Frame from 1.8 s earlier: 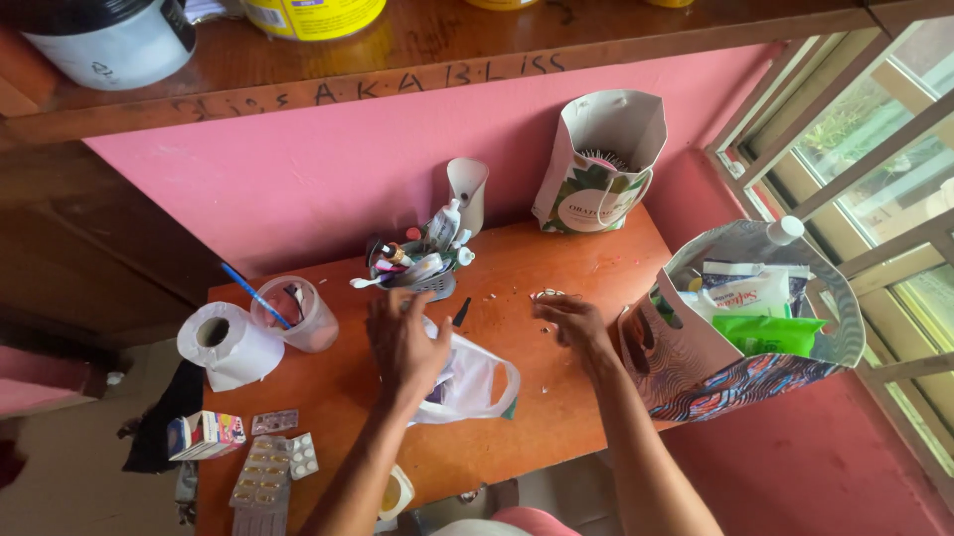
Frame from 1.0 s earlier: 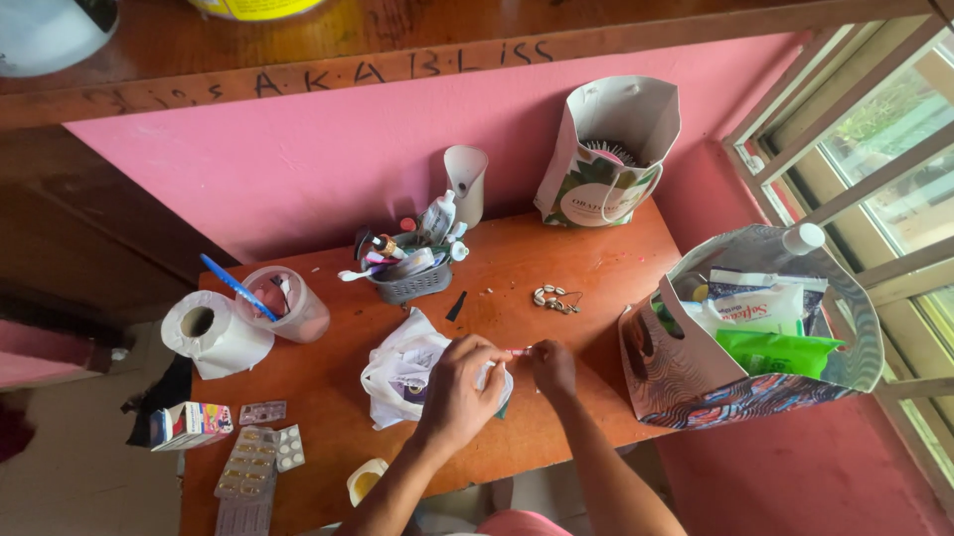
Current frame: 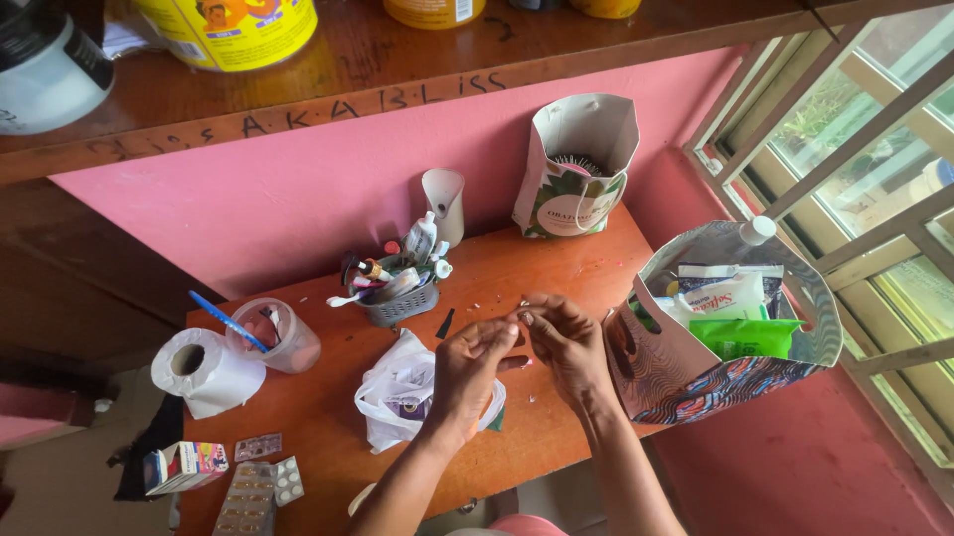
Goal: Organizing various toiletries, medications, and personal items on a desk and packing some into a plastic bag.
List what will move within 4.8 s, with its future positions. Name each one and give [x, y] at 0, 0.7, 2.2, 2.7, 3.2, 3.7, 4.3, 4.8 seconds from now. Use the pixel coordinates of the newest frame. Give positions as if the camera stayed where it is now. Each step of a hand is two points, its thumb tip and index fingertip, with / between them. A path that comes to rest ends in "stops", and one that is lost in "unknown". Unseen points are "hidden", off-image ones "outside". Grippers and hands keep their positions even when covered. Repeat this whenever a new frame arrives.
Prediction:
white plastic bag: [400, 395] [400, 395] [400, 395] [400, 395] [400, 395] [440, 396] [426, 417] [406, 393]
thin pink stick: [516, 362] [495, 368] [497, 368] [504, 370] [491, 362] hidden hidden hidden
left hand: [507, 328]/[516, 322] [528, 342]/[517, 320] [452, 350]/[456, 342] [467, 336]/[485, 348] [445, 348]/[461, 357] [431, 327]/[432, 339] [420, 340]/[434, 353] [453, 341]/[454, 361]
right hand: [532, 319]/[528, 300] [537, 321]/[538, 287] [520, 333]/[514, 336] [514, 365]/[525, 355] [495, 365]/[516, 374] [482, 370]/[480, 365] [441, 368]/[443, 344] [519, 383]/[526, 373]

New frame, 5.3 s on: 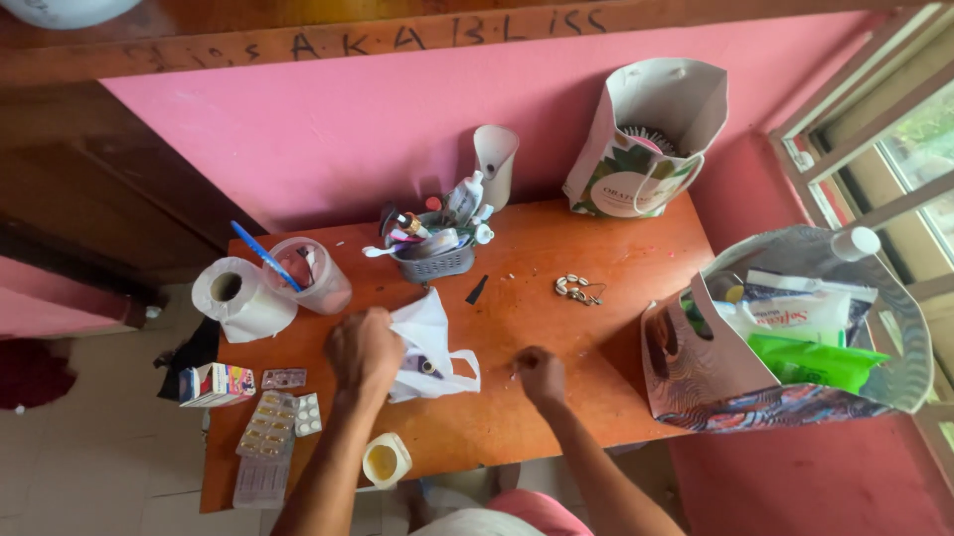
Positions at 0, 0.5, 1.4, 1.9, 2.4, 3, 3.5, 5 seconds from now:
white plastic bag: [425, 354] [398, 367] [394, 356] [394, 364] [386, 369] [393, 367] [404, 365] [393, 358]
flat black strip: [477, 289] [477, 289] [477, 289] [477, 289] [477, 289] hidden hidden [480, 341]
left hand: [384, 331]/[384, 328] [352, 341]/[351, 337] [358, 333]/[352, 331] [363, 345]/[360, 337] [363, 345]/[361, 341] [361, 340]/[355, 345] [369, 326]/[366, 334] [357, 337]/[349, 343]
right hand: [515, 361]/[518, 361] [493, 303]/[486, 289] [446, 327]/[445, 310] [432, 321]/[429, 295] [462, 343]/[458, 313] [496, 333]/[493, 335] [468, 314]/[470, 312] [492, 344]/[496, 330]

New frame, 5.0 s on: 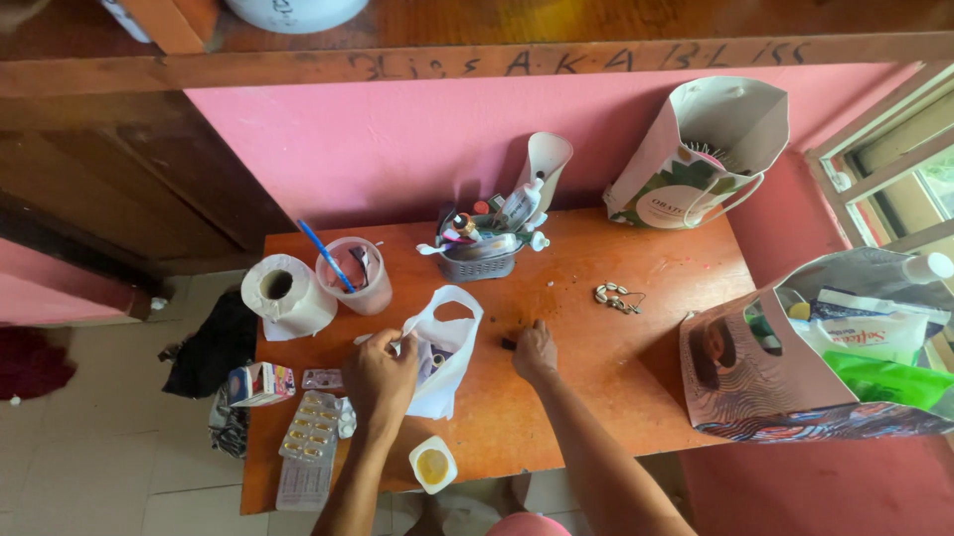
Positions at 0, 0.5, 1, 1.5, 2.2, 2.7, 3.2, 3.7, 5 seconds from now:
white plastic bag: [443, 357] [443, 360] [446, 360] [444, 365] [465, 314] stops
flat black strip: [508, 344] [499, 353] [500, 353] [503, 361] hidden hidden [644, 247] hidden hidden
left hand: [412, 335]/[401, 340] [416, 337]/[407, 342] [417, 339]/[407, 346] [416, 342]/[408, 346] [534, 313]/[519, 326] [537, 316]/[523, 328] [558, 306]/[544, 325] [548, 314]/[535, 327] [530, 288]/[518, 280]
right hand: [522, 348]/[525, 334] [508, 353]/[514, 336] [519, 350]/[515, 348] [512, 365]/[513, 356] [646, 277]/[644, 275] [695, 265]/[696, 264] [647, 247]/[645, 246] [646, 228]/[644, 217] [571, 245]/[565, 241]

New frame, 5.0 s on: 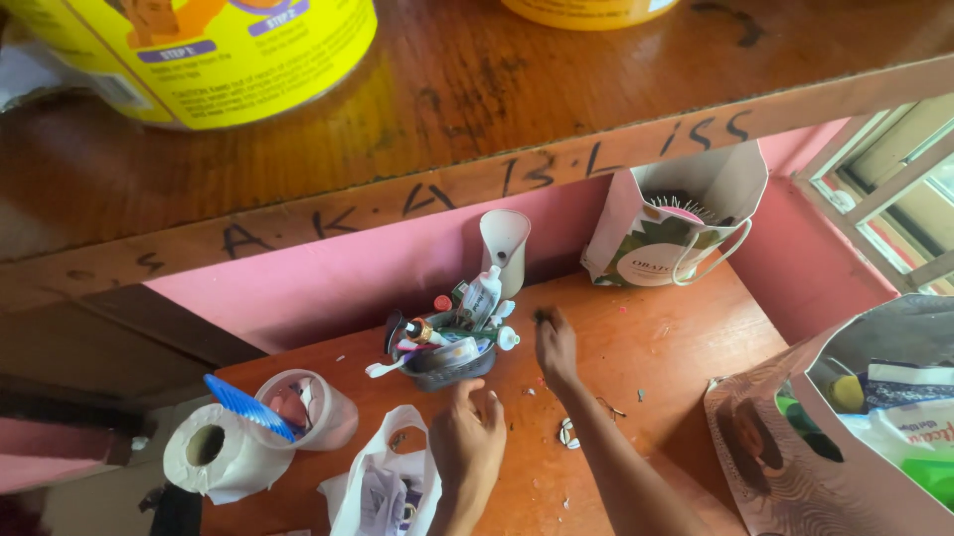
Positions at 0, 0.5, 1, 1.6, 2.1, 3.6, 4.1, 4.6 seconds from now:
white plastic bag: [388, 484] [388, 484] outside outside [353, 523] stops
cowrie shell bracelet: [569, 433] [569, 433] [569, 433] [569, 433] [569, 433] [556, 445] [517, 501] [481, 504]
green and white packet: hidden [519, 315] [408, 466] outside [353, 524] stops
left hand: [492, 394]/[478, 384] [398, 440]/[376, 429] [329, 455]/[318, 459] [312, 480]/[292, 487] outside/[519, 531] [554, 466]/[547, 463] [525, 513]/[509, 509] [498, 513]/[484, 516]
right hand: [541, 322]/[535, 317] [526, 320]/[534, 327] [468, 456]/[463, 434] [379, 507]/[378, 480] [637, 362]/[639, 358] [604, 307]/[599, 302] [534, 358]/[530, 356] [496, 439]/[478, 426]

